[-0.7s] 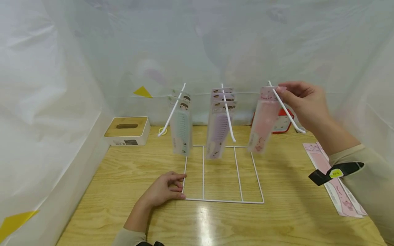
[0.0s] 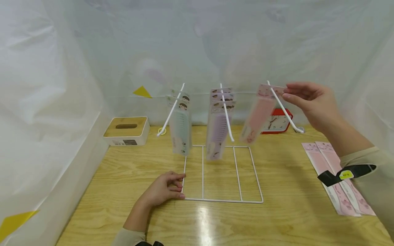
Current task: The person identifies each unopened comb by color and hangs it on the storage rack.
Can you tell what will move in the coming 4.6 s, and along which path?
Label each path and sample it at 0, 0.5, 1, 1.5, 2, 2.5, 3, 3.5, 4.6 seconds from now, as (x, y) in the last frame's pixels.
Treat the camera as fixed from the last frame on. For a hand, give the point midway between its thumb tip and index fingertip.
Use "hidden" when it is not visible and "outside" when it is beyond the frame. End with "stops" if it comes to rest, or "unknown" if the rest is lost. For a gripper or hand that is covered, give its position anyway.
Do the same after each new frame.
pink packaged comb: (330, 179) (330, 179) (330, 179) (330, 179) (320, 176) (309, 178) (306, 179) (302, 174) (292, 164)
right hand: (287, 92) (299, 118) (303, 138) (311, 146) (305, 147) (304, 147) (308, 141) (316, 136) (314, 131)

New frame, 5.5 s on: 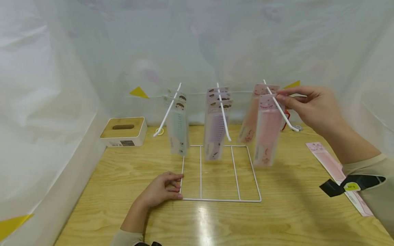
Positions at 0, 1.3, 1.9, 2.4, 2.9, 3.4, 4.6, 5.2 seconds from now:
pink packaged comb: (268, 130) (258, 121) stops
pink packaged comb: (336, 173) (336, 173) (336, 173) (336, 173) (337, 175) (322, 180) (297, 168) (290, 162)
right hand: (280, 97) (293, 97) (306, 123) (314, 142) (316, 145) (306, 147) (310, 143) (309, 132)

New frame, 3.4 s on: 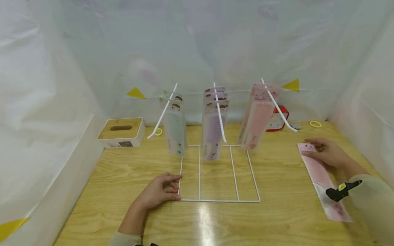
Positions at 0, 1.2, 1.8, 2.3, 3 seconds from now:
pink packaged comb: (321, 180) (293, 171) (281, 168) (287, 168) (263, 150)
right hand: (306, 146) (308, 142) (306, 132) (307, 129) (284, 111)

